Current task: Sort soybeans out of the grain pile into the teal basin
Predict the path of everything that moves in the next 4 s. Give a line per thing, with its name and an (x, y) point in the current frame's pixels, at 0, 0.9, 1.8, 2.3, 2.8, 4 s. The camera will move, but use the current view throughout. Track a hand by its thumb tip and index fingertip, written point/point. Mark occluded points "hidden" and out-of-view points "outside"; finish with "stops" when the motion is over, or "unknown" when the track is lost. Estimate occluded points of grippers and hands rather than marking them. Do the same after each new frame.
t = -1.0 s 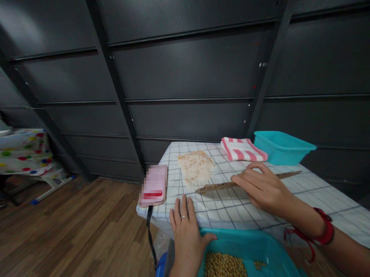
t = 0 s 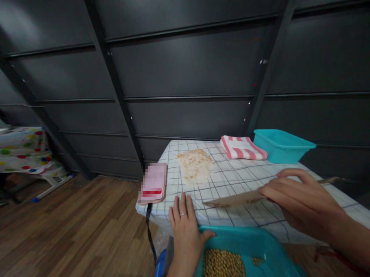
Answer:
brown cardboard scraper: (260, 195) (226, 169) (222, 158) (222, 160) (217, 160) (227, 165)
right hand: (272, 190)/(254, 196) (221, 174)/(213, 172) (222, 158)/(212, 158) (219, 160)/(212, 162) (214, 162)/(208, 164) (232, 162)/(221, 165)

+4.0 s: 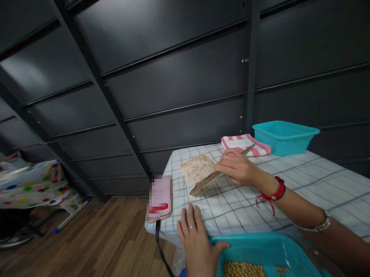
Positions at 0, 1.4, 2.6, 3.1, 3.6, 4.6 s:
brown cardboard scraper: (220, 171) (222, 178) (240, 201) (250, 201) (222, 179) (220, 161)
right hand: (224, 167)/(214, 172) (228, 173)/(216, 179) (250, 194)/(237, 204) (261, 194)/(245, 200) (218, 181)/(212, 181) (221, 156)/(210, 159)

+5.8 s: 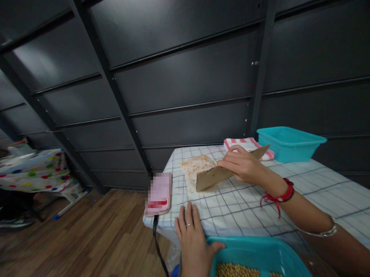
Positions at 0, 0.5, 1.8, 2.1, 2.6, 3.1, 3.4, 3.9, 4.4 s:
brown cardboard scraper: (230, 169) (228, 165) (228, 171) (229, 182) (231, 182) (240, 183) (241, 194) (247, 196) (251, 206)
right hand: (229, 163)/(218, 165) (227, 161)/(215, 161) (228, 168)/(216, 170) (231, 177)/(219, 179) (232, 180)/(220, 180) (242, 183)/(227, 182) (244, 194)/(230, 193) (248, 196)/(235, 196) (260, 207)/(243, 210)

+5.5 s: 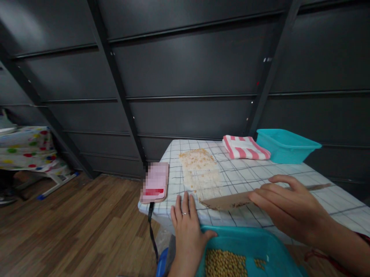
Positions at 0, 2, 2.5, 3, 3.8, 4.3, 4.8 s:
brown cardboard scraper: (257, 197) (267, 209) (272, 216) (277, 212) (253, 170) (241, 166) (243, 169)
right hand: (264, 200)/(249, 201) (289, 214)/(263, 217) (295, 236)/(268, 229) (296, 220)/(268, 216) (253, 167)/(240, 168) (239, 161)/(226, 163) (240, 165)/(229, 166)

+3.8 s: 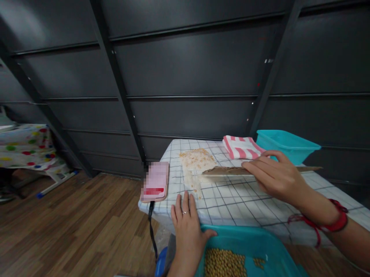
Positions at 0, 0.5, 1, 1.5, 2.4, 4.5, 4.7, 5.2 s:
brown cardboard scraper: (254, 170) (242, 165) (244, 168) (252, 177) (257, 182) (265, 202) (263, 197) (251, 181)
right hand: (254, 167)/(241, 167) (240, 161)/(228, 162) (242, 164)/(230, 165) (252, 174)/(237, 174) (254, 182)/(243, 184) (276, 202)/(265, 206) (272, 197)/(258, 201) (251, 184)/(240, 182)

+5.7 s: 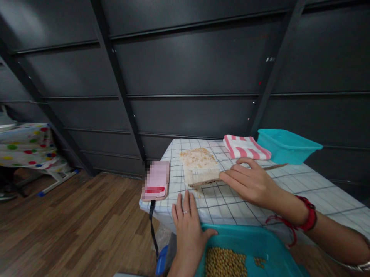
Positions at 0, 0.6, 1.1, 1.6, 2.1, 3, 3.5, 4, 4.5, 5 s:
brown cardboard scraper: (232, 177) (237, 185) (242, 189) (245, 193) (256, 201) (257, 189) (246, 174) (234, 171) (230, 148) (231, 150)
right hand: (229, 179)/(221, 177) (240, 186)/(232, 187) (251, 194)/(240, 195) (257, 195)/(246, 198) (276, 192)/(263, 199) (271, 184)/(255, 188) (254, 178)/(241, 178) (230, 175)/(223, 174) (231, 143)/(221, 143) (226, 149)/(217, 146)

